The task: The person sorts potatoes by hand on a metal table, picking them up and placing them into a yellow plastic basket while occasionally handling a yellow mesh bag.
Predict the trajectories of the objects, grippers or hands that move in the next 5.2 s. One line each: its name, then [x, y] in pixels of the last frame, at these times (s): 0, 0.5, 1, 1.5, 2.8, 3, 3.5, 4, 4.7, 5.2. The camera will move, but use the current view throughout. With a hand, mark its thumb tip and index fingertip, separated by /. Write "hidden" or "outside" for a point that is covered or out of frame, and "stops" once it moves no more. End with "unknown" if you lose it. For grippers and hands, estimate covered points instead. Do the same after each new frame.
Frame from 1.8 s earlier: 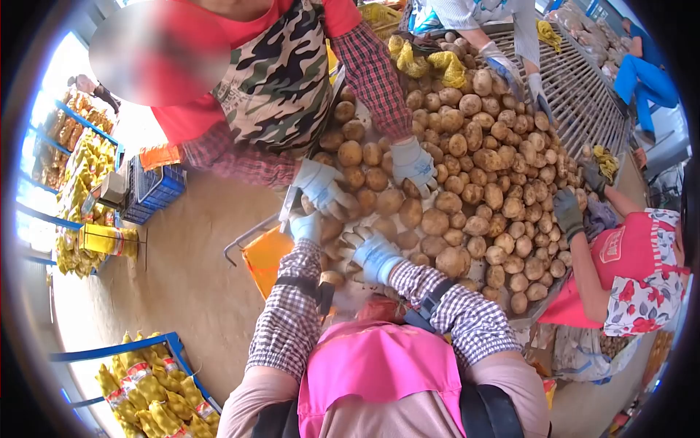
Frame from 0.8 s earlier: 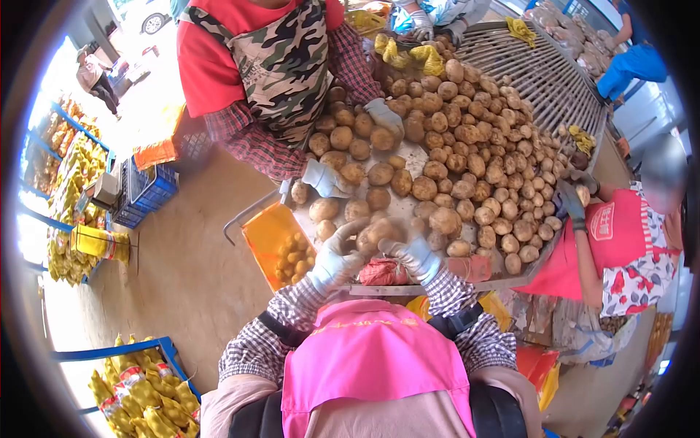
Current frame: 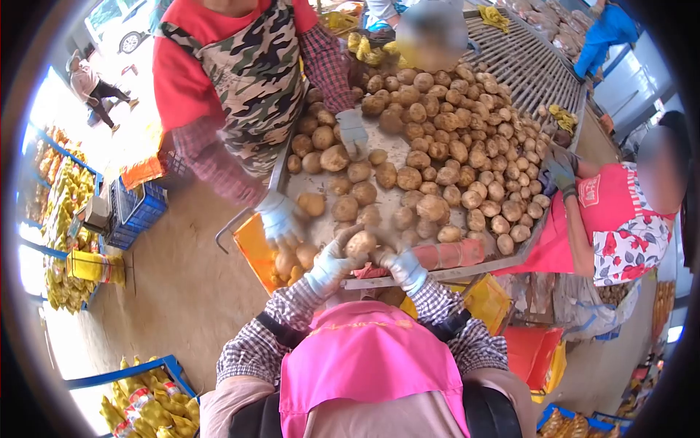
round pale potato: [360, 245] [317, 277] hidden hidden hidden hidden hidden hidden hidden hidden
handful of potatoes: hidden hidden hidden hidden hidden hidden hidden hidden [453, 244] [463, 327]
left hand: [362, 254]/[360, 226] [313, 248]/[305, 232] [370, 244]/[372, 219] [329, 262]/[329, 245] [346, 201]/[344, 184] [382, 181]/[383, 166] [388, 186]/[378, 179] [358, 179]/[353, 175] [429, 201]/[440, 195] [404, 225]/[405, 232]
right hand: [376, 247]/[371, 228] [461, 328]/[458, 320] [487, 260]/[490, 246] [369, 218]/[365, 192] [380, 175]/[382, 158] [422, 141]/[427, 128] [418, 157]/[420, 148] [413, 167]/[419, 154] [481, 239]/[460, 221] [482, 336]/[472, 316]

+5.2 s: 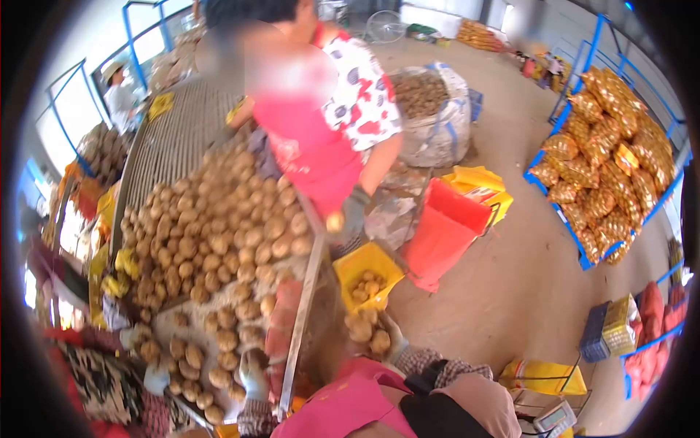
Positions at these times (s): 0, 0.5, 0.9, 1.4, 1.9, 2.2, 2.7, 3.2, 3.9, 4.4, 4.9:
small pale potato: hidden hidden hidden hidden hidden [230, 307] [244, 348] hidden hidden hidden hidden
left hand: [248, 354]/[257, 351] [250, 344]/[243, 338] [261, 389]/[231, 385] [257, 433]/[242, 437] [247, 436]/outside [257, 407]/[235, 402] [251, 403]/[230, 397] [221, 390]/[193, 379] [247, 413]/[224, 407] [217, 389]/[206, 388] [213, 410]/[215, 406]
right hand: [385, 310]/[360, 315] [468, 76]/[480, 76] [259, 305]/[246, 292] [257, 393]/[227, 376] [227, 307]/[217, 290] [238, 313]/[232, 305] [254, 367]/[238, 354] [435, 174]/[432, 173] [219, 380]/[206, 380] [234, 346]/[224, 341] [217, 332]/[212, 326]

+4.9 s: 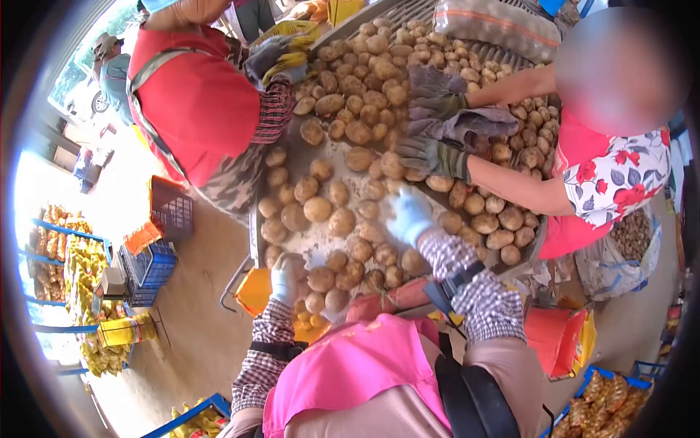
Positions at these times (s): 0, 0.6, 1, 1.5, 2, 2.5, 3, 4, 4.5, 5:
left hand: [292, 258]/[300, 257] [310, 273]/[314, 271] [308, 277]/[310, 276] [312, 258]/[316, 262] [338, 176]/[331, 160] [335, 177]/[329, 164] [320, 217]/[333, 205] [418, 306]/[418, 289] [321, 326]/[315, 314] [283, 322]/[278, 309]
right hand: [390, 222]/[391, 211] [389, 264]/[389, 259] [344, 211]/[344, 210] [338, 172]/[339, 166] [348, 153]/[353, 136] [344, 177]/[350, 160] [375, 209]/[348, 210] [636, 314]/[639, 308] [405, 291]/[400, 273] [301, 305]/[298, 285]

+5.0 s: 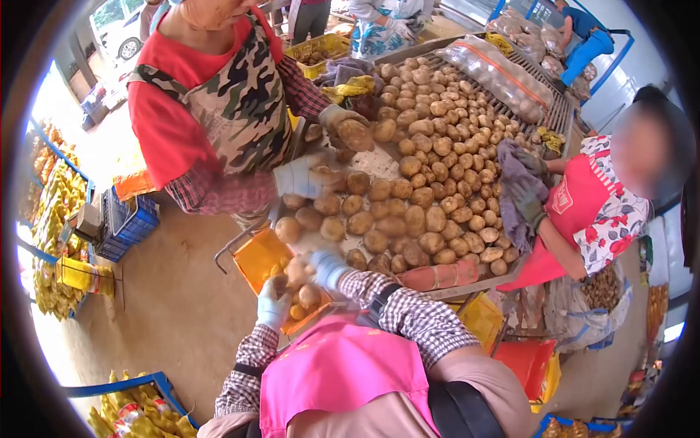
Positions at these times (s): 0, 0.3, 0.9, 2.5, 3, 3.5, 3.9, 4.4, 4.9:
pair of round potatoes: hidden hidden hidden hidden [419, 236] [437, 336] [446, 344] [461, 337] hidden
round brown potato: hidden hidden hidden hidden hidden hidden [359, 260] [460, 280] [305, 293]
left hand: [286, 293]/[284, 279] [298, 267]/[294, 256] [355, 195]/[350, 169] [343, 267]/[339, 245] [354, 260]/[357, 245] [356, 246]/[353, 233] [363, 250]/[367, 251] [464, 268]/[468, 266] [319, 284]/[318, 283]
right hand: [310, 278]/[311, 259] [384, 235]/[387, 224] [399, 199]/[397, 175] [347, 202]/[343, 185] [439, 218]/[414, 218] [444, 326]/[435, 324] [452, 336]/[445, 333] [469, 328]/[458, 322] [513, 280]/[511, 276]

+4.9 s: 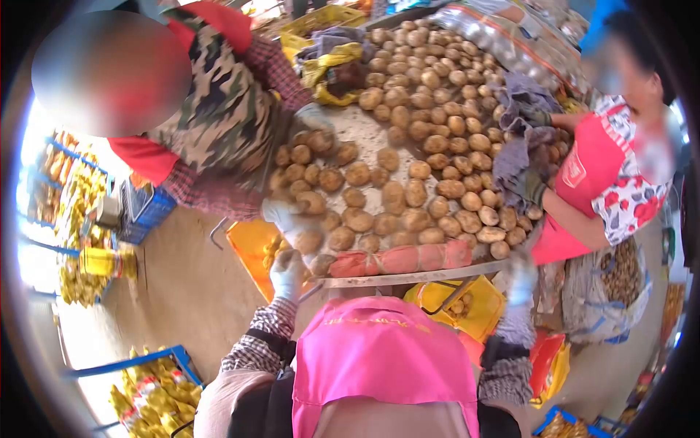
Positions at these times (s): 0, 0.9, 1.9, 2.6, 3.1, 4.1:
left hand: [296, 252]/[297, 252] [268, 277]/[270, 276] [290, 293]/[292, 292] [302, 238]/[302, 228] [335, 246]/[338, 228] [348, 232]/[356, 206]
right hand: [515, 258]/[514, 253] [431, 217]/[443, 193] [400, 207]/[408, 190] [394, 154]/[397, 138] [341, 182]/[343, 180] [435, 108]/[436, 96]

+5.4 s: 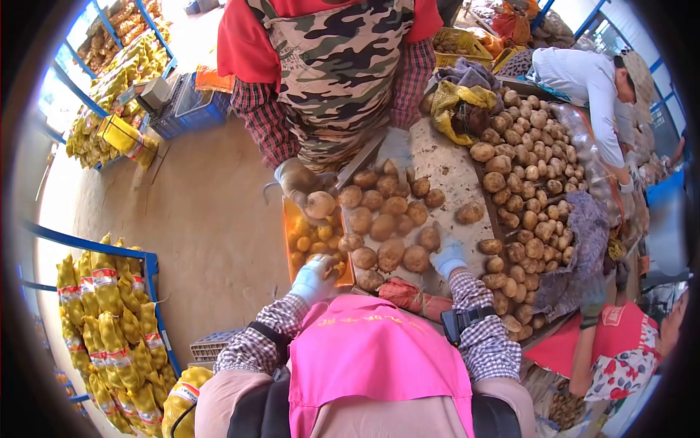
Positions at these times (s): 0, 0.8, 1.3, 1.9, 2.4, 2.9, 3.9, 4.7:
handful of brown potatoes: hidden hidden [457, 214] [465, 260] [449, 334] hidden hidden hidden
left hand: [335, 271]/[336, 262] [365, 240]/[368, 230] [405, 239]/[404, 229] [418, 243]/[435, 240] [422, 301]/[426, 298] [394, 275]/[404, 259] [339, 272]/[346, 251] [368, 205]/[364, 189]
right hand: [434, 255]/[437, 226] [423, 190]/[423, 183] [467, 202]/[454, 199] [462, 262]/[461, 247] [468, 337]/[449, 317] outside [379, 267]/[393, 253] [414, 272]/[429, 245]

